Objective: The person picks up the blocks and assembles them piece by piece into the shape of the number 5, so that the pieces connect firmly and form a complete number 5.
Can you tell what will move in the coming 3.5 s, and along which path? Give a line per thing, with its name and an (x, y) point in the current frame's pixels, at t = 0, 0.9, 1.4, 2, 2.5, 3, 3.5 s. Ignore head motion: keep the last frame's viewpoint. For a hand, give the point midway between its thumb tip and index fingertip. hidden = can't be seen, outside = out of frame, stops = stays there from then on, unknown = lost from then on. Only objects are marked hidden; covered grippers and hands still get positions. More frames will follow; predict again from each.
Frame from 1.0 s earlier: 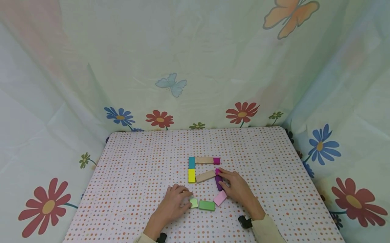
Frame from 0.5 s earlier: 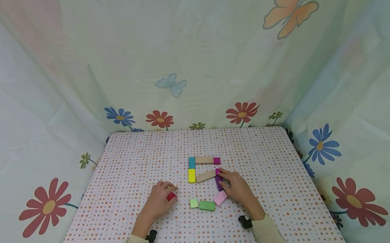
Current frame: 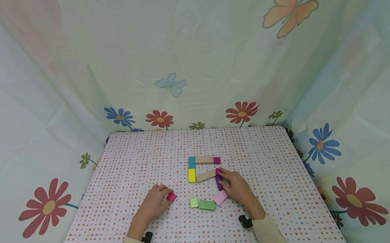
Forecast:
small pinkish-red cube block: (172, 197) (172, 196) (177, 195) (184, 197) (186, 197) stops
left hand: (181, 197) (180, 196) (185, 195) (192, 197) (194, 196) (195, 196) (193, 194)

